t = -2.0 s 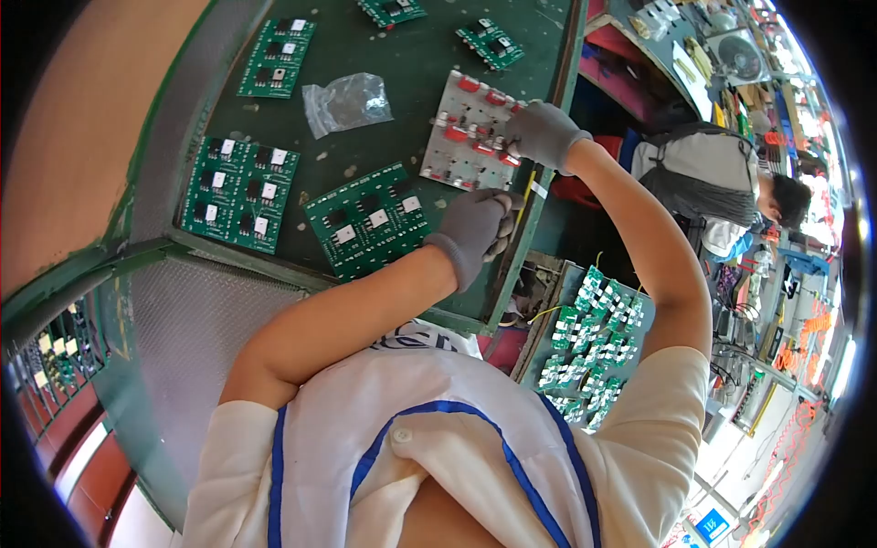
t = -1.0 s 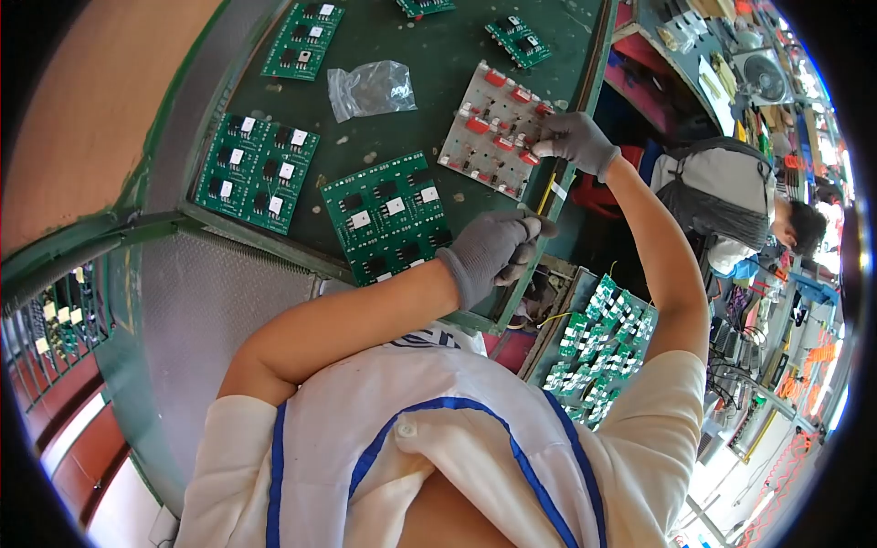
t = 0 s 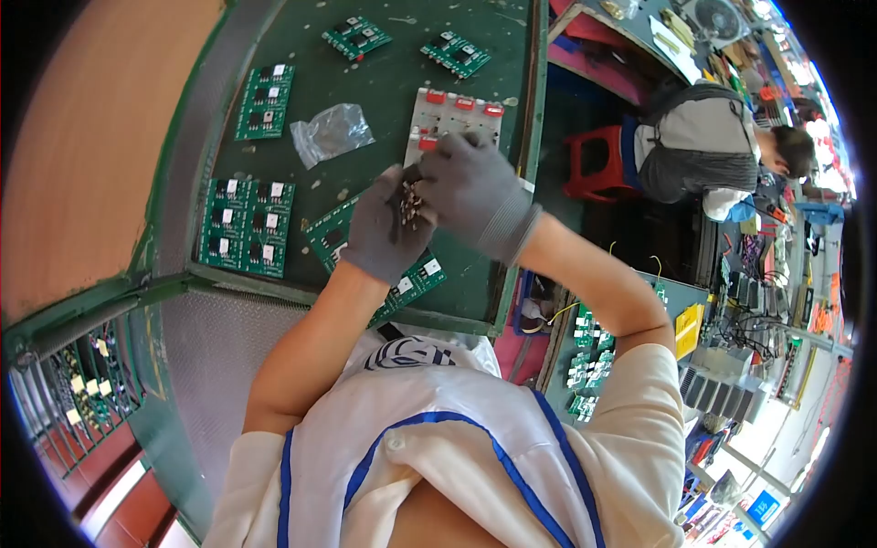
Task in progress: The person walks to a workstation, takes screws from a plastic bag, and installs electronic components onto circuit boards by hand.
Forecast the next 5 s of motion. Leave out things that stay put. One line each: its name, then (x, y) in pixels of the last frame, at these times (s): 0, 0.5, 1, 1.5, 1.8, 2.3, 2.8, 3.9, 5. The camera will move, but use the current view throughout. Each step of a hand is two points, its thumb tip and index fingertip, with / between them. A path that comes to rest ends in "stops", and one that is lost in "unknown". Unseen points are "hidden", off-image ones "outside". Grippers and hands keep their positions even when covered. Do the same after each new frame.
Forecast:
bunch of small black electronic components: (408, 204) (409, 209) (416, 209) (386, 217) (389, 208) (382, 201) (391, 200) (389, 195) hidden
left hand: (392, 168)/(425, 160) (399, 178)/(427, 171) (399, 176)/(425, 174) (377, 175)/(396, 181) (380, 171)/(401, 178) (374, 165)/(393, 169) (385, 161)/(407, 165) (376, 164)/(398, 158) (429, 185)/(452, 190)
right hand: (434, 207)/(430, 199) (433, 225)/(426, 212) (461, 196)/(457, 194) (468, 142)/(468, 134) (462, 137)/(466, 135) (465, 139)/(470, 136) (474, 132)/(474, 126) (437, 138)/(438, 132) (434, 130)/(436, 130)

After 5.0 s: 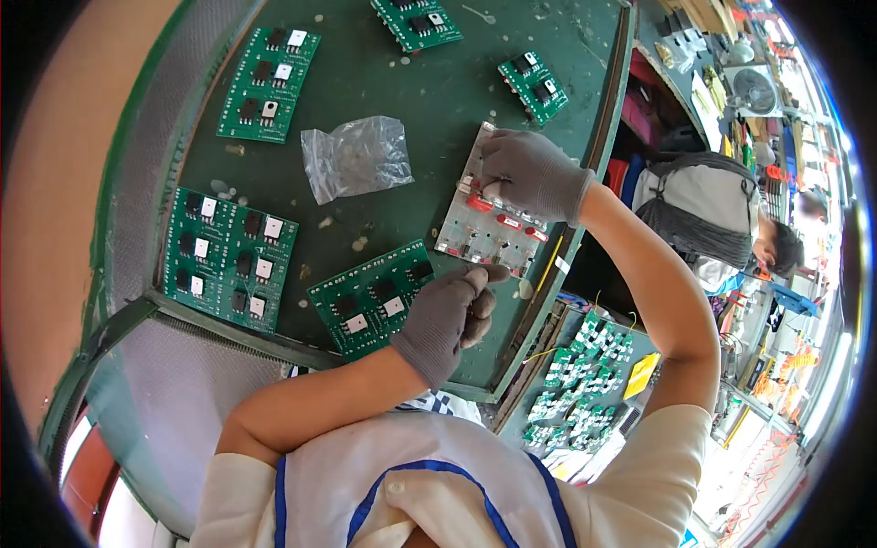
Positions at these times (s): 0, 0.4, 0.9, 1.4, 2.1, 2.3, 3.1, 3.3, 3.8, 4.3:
left hand: (480, 272)/(501, 277) (482, 272)/(500, 269) (478, 270)/(499, 269) (480, 268)/(499, 267) (479, 266)/(497, 269) (478, 267)/(497, 269) (479, 265)/(496, 267) (482, 265)/(500, 267) (483, 267)/(501, 268) (534, 281)/(549, 295)
right hand: (493, 189)/(493, 186) (492, 187)/(494, 184) (493, 184)/(499, 182) (493, 186)/(495, 182) (489, 188)/(485, 177) (500, 181)/(495, 168) (497, 191)/(489, 182) (500, 188)/(485, 179) (495, 195)/(481, 186) (540, 241)/(534, 209)

